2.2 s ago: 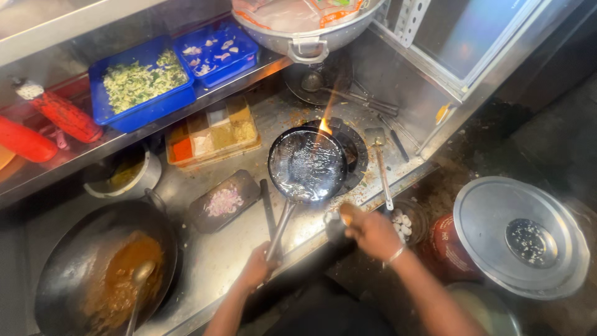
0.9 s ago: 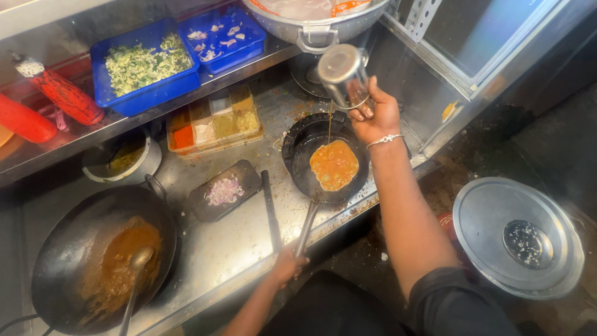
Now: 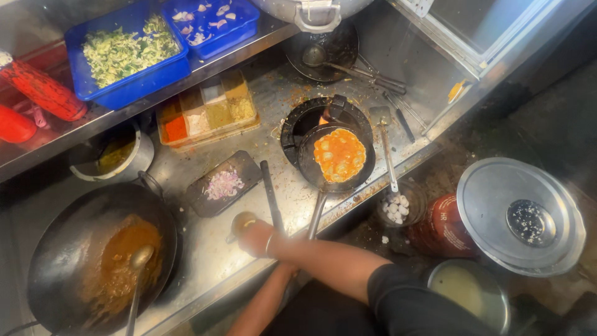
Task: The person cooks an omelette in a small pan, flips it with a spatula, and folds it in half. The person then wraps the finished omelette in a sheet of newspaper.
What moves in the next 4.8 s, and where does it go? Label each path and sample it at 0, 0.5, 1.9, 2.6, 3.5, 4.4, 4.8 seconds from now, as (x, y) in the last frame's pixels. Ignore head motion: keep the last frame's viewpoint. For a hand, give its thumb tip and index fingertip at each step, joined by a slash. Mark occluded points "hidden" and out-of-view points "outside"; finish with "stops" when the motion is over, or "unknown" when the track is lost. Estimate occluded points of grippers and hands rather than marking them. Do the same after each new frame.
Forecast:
small black frying pan with steel handle: (337, 159) (338, 156) (325, 130) (316, 131) (318, 146) (316, 136) (325, 141)
left hand: (314, 247)/(310, 235) (322, 245)/(320, 236) (329, 222)/(327, 211) (311, 215)/(310, 208) (321, 225)/(319, 221) (315, 228)/(311, 222) (321, 228)/(319, 222)
right hand: (252, 246)/(252, 247) (313, 209)/(318, 195) (322, 208)/(318, 211) (330, 220)/(330, 216) (321, 207)/(319, 218) (333, 215)/(331, 225) (337, 212)/(334, 223)

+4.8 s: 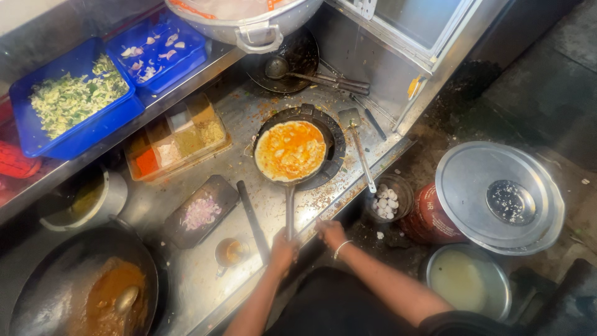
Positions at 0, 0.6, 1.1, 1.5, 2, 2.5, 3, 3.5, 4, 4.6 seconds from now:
small black frying pan with steel handle: (291, 151) (315, 160) (319, 150) (321, 142) (315, 139) (289, 138) (296, 133) (300, 131) (297, 128) (302, 129)
left hand: (300, 240)/(298, 235) (307, 251)/(307, 243) (309, 254)/(309, 239) (307, 251)/(306, 238) (302, 241)/(301, 233) (290, 218)/(289, 209) (308, 208)/(306, 204) (323, 201)/(315, 202) (331, 201)/(316, 201) (327, 206)/(316, 204)
right hand: (317, 219)/(316, 231) (305, 226)/(302, 232) (327, 218)/(313, 237) (323, 226)/(316, 243) (325, 225)/(317, 243) (331, 225)/(323, 244) (337, 221)/(331, 240) (347, 211)/(345, 230) (346, 220)/(352, 228) (333, 204)/(333, 203)

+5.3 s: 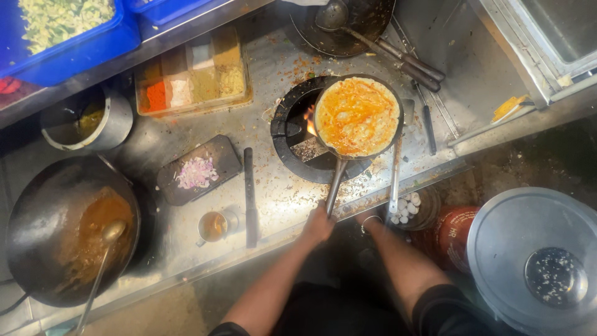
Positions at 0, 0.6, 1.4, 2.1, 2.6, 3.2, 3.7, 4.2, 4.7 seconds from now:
small black frying pan with steel handle: (358, 118) (356, 118) (354, 117) (352, 141) (348, 145) (341, 150) stops
left hand: (333, 215)/(325, 208) (329, 215)/(323, 204) (328, 215)/(322, 205) (306, 230)/(307, 217) (299, 232)/(298, 230) (297, 243)/(297, 232) stops
right hand: (348, 198)/(353, 191) (352, 200)/(361, 196) (353, 201)/(362, 200) (368, 233)/(376, 228) (415, 194)/(402, 200) (343, 201)/(343, 195) stops

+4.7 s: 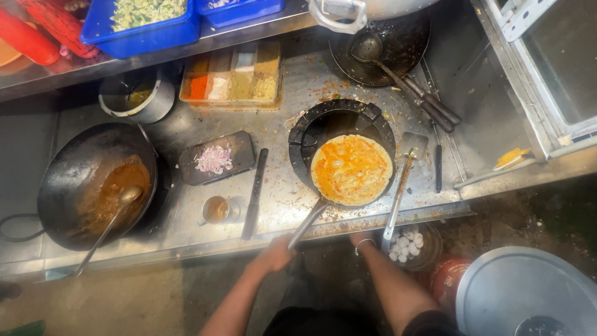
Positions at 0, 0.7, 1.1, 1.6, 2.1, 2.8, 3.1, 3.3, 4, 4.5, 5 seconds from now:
small black frying pan with steel handle: (352, 171) (353, 170) (345, 171) (337, 167) (320, 162) (315, 143) (315, 151) (314, 146) (325, 147) stops
long-handled metal spatula: (402, 186) (402, 186) (419, 187) (394, 212) (305, 173) (116, 94) (122, 99) (149, 122) (288, 183) (279, 145) (297, 126)
left hand: (294, 250)/(294, 240) (300, 251)/(299, 241) (297, 252)/(295, 244) (287, 241)/(281, 237) (267, 230)/(269, 222) (271, 220)/(275, 213) (270, 219)/(275, 208) (266, 222)/(269, 209) (271, 223)/(275, 214) stops
right hand: (347, 220)/(353, 214) (412, 229)/(390, 230) (409, 232)/(405, 234) (415, 251)/(418, 246) (331, 226)/(332, 226) (132, 97)/(139, 88) (158, 117)/(160, 112) (201, 159)/(202, 147) (340, 230)/(339, 212) (328, 180)/(326, 165) (342, 157)/(340, 143)

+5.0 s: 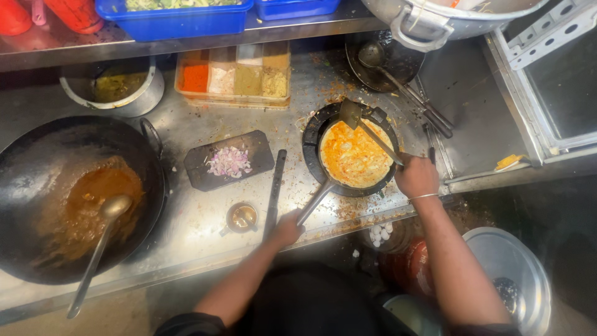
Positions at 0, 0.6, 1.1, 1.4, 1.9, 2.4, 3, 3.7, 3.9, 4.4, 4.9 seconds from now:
small black frying pan with steel handle: (356, 154) (358, 154) (361, 155) (360, 155) (360, 154) (362, 155) (387, 159) (392, 164) (390, 166) (387, 164) (396, 169)
long-handled metal spatula: (373, 136) (389, 136) (409, 145) (416, 150) (424, 173) (413, 208) (398, 216) (409, 216) (416, 230) (425, 219) (448, 210)
left hand: (302, 226)/(302, 218) (303, 226)/(302, 216) (304, 226)/(304, 216) (304, 226)/(304, 216) (304, 226)/(304, 215) (306, 225)/(307, 218) (326, 223)/(327, 215) (327, 224)/(327, 219) (327, 224)/(325, 219) (331, 228)/(328, 224) (328, 229)/(327, 222)
right hand: (400, 165)/(396, 153) (414, 165)/(405, 152) (431, 178)/(426, 166) (439, 186)/(433, 174) (446, 205)/(442, 204) (433, 255)/(437, 250) (399, 251)/(402, 250) (412, 255)/(414, 253) (420, 267)/(423, 264) (439, 263)/(441, 256) (500, 237)/(506, 233)

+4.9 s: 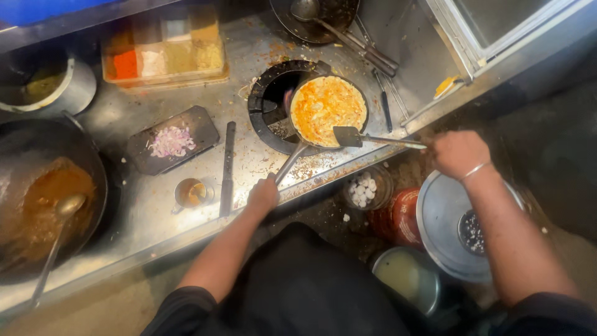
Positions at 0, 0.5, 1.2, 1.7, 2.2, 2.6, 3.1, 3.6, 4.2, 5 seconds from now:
small black frying pan with steel handle: (328, 113) (320, 108) (323, 108) (323, 108) (317, 107) (316, 108) (316, 107) (315, 106) (315, 112) (305, 118)
long-handled metal spatula: (378, 140) (366, 141) (366, 174) (346, 154) (304, 170) (288, 149) (273, 123) (291, 85) (321, 182) (303, 186)
left hand: (272, 186)/(273, 181) (261, 181)/(262, 174) (260, 180)/(262, 172) (261, 180)/(262, 173) (261, 180)/(263, 176) (262, 179)/(264, 178) (264, 181)/(266, 180) (262, 179)/(265, 180) (257, 182)/(258, 181) (248, 192)/(251, 186)
right hand: (427, 154)/(434, 149) (399, 173)/(406, 167) (387, 216)/(394, 212) (392, 174)/(395, 172) (313, 190)/(310, 199) (298, 177)/(297, 187) (271, 148)/(267, 156) (289, 101)/(275, 100) (316, 223)/(313, 226) (303, 221)/(306, 226)

